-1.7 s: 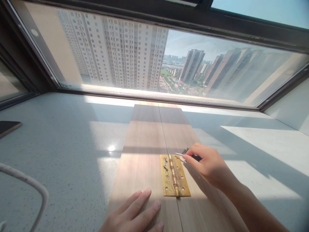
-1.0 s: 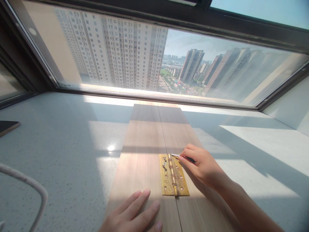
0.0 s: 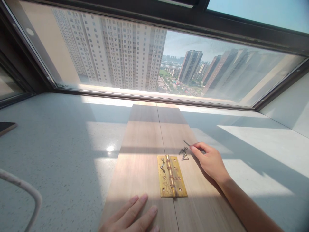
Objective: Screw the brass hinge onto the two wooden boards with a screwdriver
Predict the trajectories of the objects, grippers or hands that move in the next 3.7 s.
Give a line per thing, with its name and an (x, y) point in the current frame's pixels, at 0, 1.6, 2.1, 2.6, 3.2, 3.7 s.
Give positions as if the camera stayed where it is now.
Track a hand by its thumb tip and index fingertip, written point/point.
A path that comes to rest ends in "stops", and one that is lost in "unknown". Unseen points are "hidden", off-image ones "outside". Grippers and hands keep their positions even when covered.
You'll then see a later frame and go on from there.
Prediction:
small black-handled screwdriver: (196, 149) (176, 156) (170, 155) (164, 155) (167, 156) (168, 154)
right hand: (192, 146)/(191, 150) (176, 160)/(175, 164) (174, 158)/(174, 163) (171, 159)/(166, 160) (169, 161)/(176, 161) (166, 157)/(179, 157)

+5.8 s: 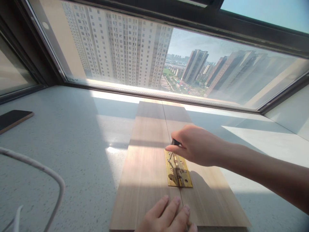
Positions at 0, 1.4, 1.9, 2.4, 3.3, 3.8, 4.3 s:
small black-handled screwdriver: (175, 144) (175, 148) (177, 153) (175, 147) (174, 147) (172, 150) (174, 152)
left hand: (194, 224)/(196, 222) (194, 229)/(192, 226) stops
right hand: (168, 147)/(183, 151) (178, 149)/(179, 148) (180, 156)/(183, 155) (176, 146)/(179, 148) (168, 149)/(181, 151) (184, 148)/(185, 155) (176, 158)/(183, 158)

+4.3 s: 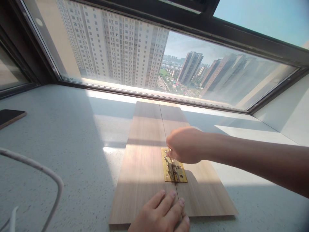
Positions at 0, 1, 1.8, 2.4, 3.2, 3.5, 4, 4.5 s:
right hand: (172, 155)/(179, 155) (175, 147)/(177, 148) (181, 144)/(180, 150) (176, 154)/(173, 150) (176, 153)/(173, 152) (179, 150)/(182, 158) (180, 158)/(173, 154) (167, 149)/(174, 152)

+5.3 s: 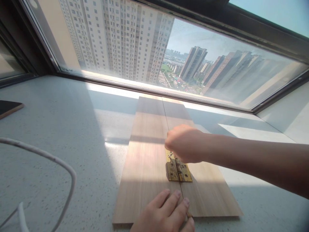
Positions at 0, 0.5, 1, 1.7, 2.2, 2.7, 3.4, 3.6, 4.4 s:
small black-handled screwdriver: hidden hidden hidden hidden (171, 156) (175, 152) (171, 154) (170, 154) (181, 140)
left hand: (192, 218)/(189, 218) (193, 217)/(191, 215) (193, 218)/(193, 214) (193, 220)/(190, 220) (192, 222)/(188, 223) (191, 222)/(187, 222) (192, 210)/(181, 217) (178, 174)/(165, 171) (190, 144)/(189, 148)
right hand: (182, 153)/(180, 155) (182, 151)/(186, 160) unknown

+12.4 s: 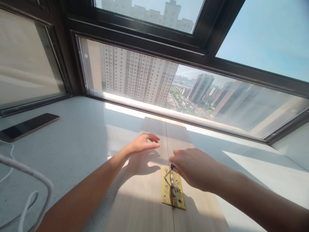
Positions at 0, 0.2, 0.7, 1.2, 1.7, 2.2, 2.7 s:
left hand: (160, 146)/(160, 142) (153, 139)/(151, 144) (151, 140)/(148, 145) stops
right hand: (184, 169)/(183, 173) (182, 171)/(181, 176) (176, 173)/(177, 173) (182, 176)/(182, 181) (177, 174)/(176, 180) (172, 179)/(167, 175) (178, 176)/(177, 179)

